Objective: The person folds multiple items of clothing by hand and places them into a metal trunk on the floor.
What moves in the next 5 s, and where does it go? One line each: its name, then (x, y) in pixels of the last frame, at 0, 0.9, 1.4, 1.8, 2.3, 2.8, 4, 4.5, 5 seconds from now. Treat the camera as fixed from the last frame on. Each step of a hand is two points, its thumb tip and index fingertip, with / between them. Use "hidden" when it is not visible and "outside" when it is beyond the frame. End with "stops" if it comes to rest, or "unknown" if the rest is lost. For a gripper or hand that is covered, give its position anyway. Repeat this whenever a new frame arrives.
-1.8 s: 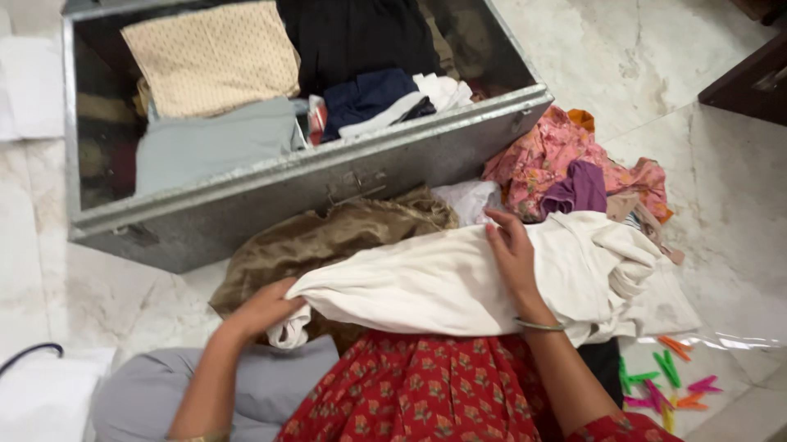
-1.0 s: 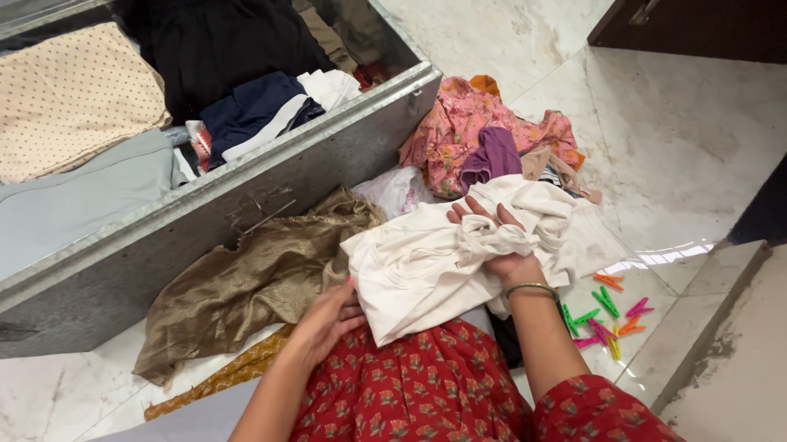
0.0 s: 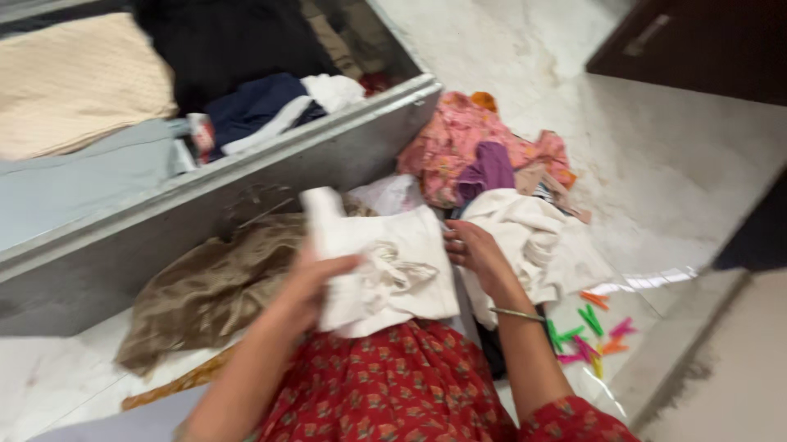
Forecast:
off-white garment: (384, 270) (425, 261) (322, 254) (294, 285) (293, 166) (298, 131) (284, 131) stops
olive-gold satin cloth: (221, 289) (221, 289) (221, 289) (221, 289) (221, 289) (221, 289) (259, 305) (243, 368) (219, 365)
left hand: (353, 264)/(345, 235) (409, 271)/(392, 239) (298, 233)/(347, 202) (230, 263)/(292, 211) (237, 177)/(238, 147) (282, 149)/(258, 97) (249, 242)/(235, 202) (252, 355)/(243, 343) (246, 329)/(230, 319)
right hand: (464, 226)/(452, 225) (442, 246)/(435, 242) (322, 339)/(306, 269) (356, 272)/(362, 220) (338, 116)/(344, 56) (308, 137)/(301, 89) (323, 250)/(351, 214) (288, 329)/(278, 314) (310, 367)/(291, 332)

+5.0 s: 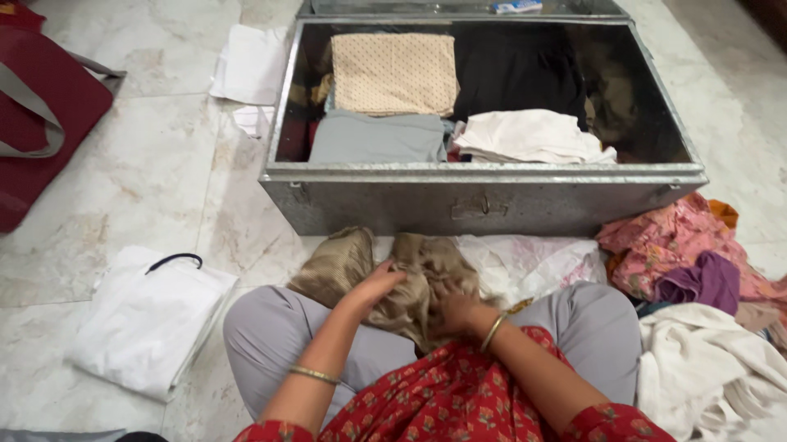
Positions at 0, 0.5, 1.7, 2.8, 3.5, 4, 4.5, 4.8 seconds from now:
olive-gold satin cloth: (400, 285) (379, 277) (345, 264) stops
folded white garment with navy drawstring: (150, 319) (161, 302) (137, 235) (464, 250) (411, 251) (410, 254) (437, 255) (444, 267)
left hand: (404, 273)/(390, 258) (215, 251)/(205, 243) (112, 240)/(105, 232) (431, 229)/(453, 209) (382, 250)/(411, 221) (372, 246)/(403, 219) (371, 301)/(403, 281) (372, 306)/(406, 289)
right hand: (430, 334)/(426, 298) (430, 311)/(429, 291) (372, 268)/(367, 259) (572, 196)/(514, 188) (526, 189)/(501, 189) (471, 245)/(482, 231) (499, 188)/(510, 175) (490, 210)/(504, 171)

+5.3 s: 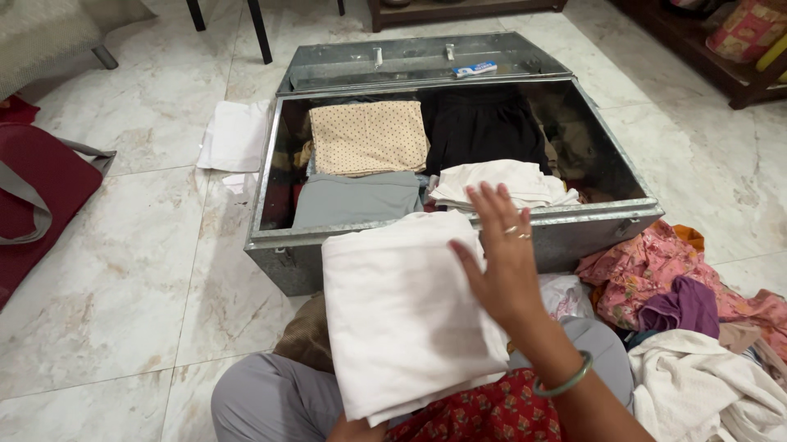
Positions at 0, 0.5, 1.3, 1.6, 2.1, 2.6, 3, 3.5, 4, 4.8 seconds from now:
folded white garment with navy drawstring: (412, 313) (394, 318) (420, 302) (439, 270) (364, 105) (368, 132) (361, 124) (366, 130) (366, 142) (391, 110)
left hand: (351, 359)/(388, 340) (348, 349)/(388, 334) (321, 285)/(363, 279) (368, 281)/(331, 226) (329, 125)/(301, 75) (337, 146)/(326, 123) (324, 122)/(309, 98) (371, 126)/(357, 97) (350, 132)/(327, 113) (380, 107)/(372, 81)
right hand: (451, 247)/(465, 192) (438, 281)/(461, 233) (478, 282)/(473, 270) (493, 263)/(488, 248) (410, 114)/(427, 83) (397, 145)/(408, 129) (400, 139)/(415, 107) (371, 129)/(371, 89) (377, 139)/(392, 104) (401, 107)/(427, 42)

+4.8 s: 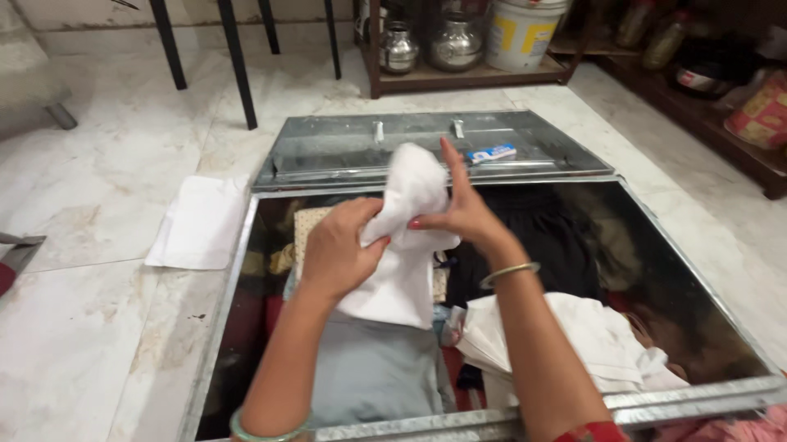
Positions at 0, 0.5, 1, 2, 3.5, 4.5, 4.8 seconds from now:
folded white garment with navy drawstring: (400, 233) (539, 168) (509, 235) (508, 243) (520, 239) stops
left hand: (385, 236)/(374, 199) (548, 111)/(566, 59) (539, 271)/(519, 233) (511, 226)/(493, 204) (498, 309)/(474, 272) (502, 339)/(470, 308) (516, 338)/(490, 280)
right hand: (413, 224)/(450, 140) (596, 167)/(604, 137) (552, 230)/(574, 204) (505, 222)/(504, 195) (528, 318)/(542, 275) (537, 350)/(557, 304) (542, 359)/(558, 312)

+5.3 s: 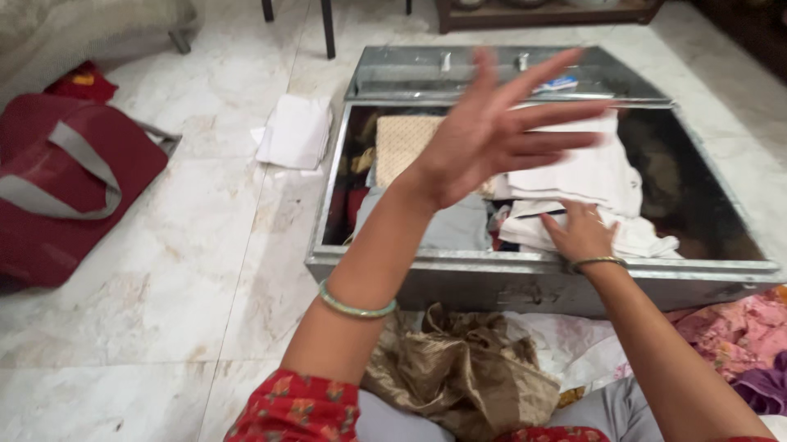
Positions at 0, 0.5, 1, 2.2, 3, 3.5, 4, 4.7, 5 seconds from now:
plain folded white cloth: (295, 131) (295, 131) (288, 123) (276, 128) (475, 229) (458, 248) (450, 211) (416, 155) (419, 159)
left hand: (465, 68)/(548, 65) (265, 144)/(273, 141) (324, 163)/(322, 142) (235, 76)/(244, 75) (394, 156)/(401, 154) (399, 219)/(374, 192) (386, 188)/(382, 161) (430, 156)/(423, 127) (433, 156)/(425, 129)
right hand: (536, 222)/(556, 204) (313, 255)/(297, 205) (355, 268)/(336, 244) (357, 212)/(373, 174) (554, 221)/(554, 188) (526, 236)/(531, 189) (514, 194)/(525, 163) (429, 150)/(441, 126) (434, 157)/(445, 135)

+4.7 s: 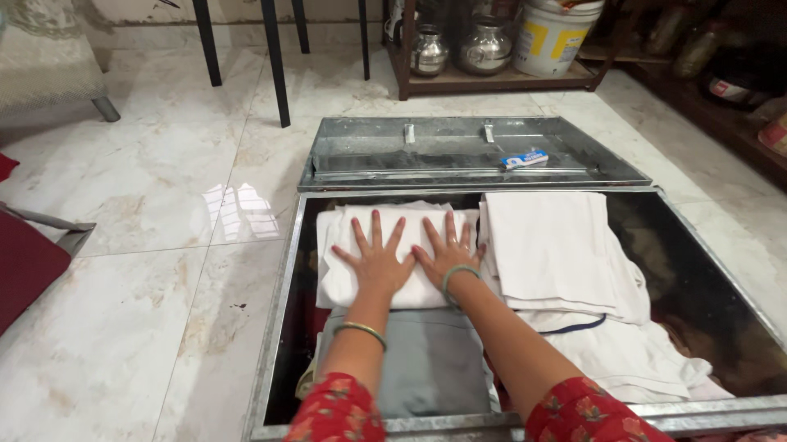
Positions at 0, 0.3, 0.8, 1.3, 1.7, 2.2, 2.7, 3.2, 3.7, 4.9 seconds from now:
left hand: (414, 255)/(402, 219) (417, 256)/(405, 221) (422, 256)/(403, 224) (420, 252)/(401, 225) (430, 301)/(415, 276) (625, 408)/(597, 351) outside outside outside unknown
right hand: (412, 249)/(423, 217) (419, 255)/(429, 225) (409, 326)/(411, 286) (393, 378)/(388, 335) (414, 368)/(407, 331) (633, 417)/(635, 367) outside outside outside outside

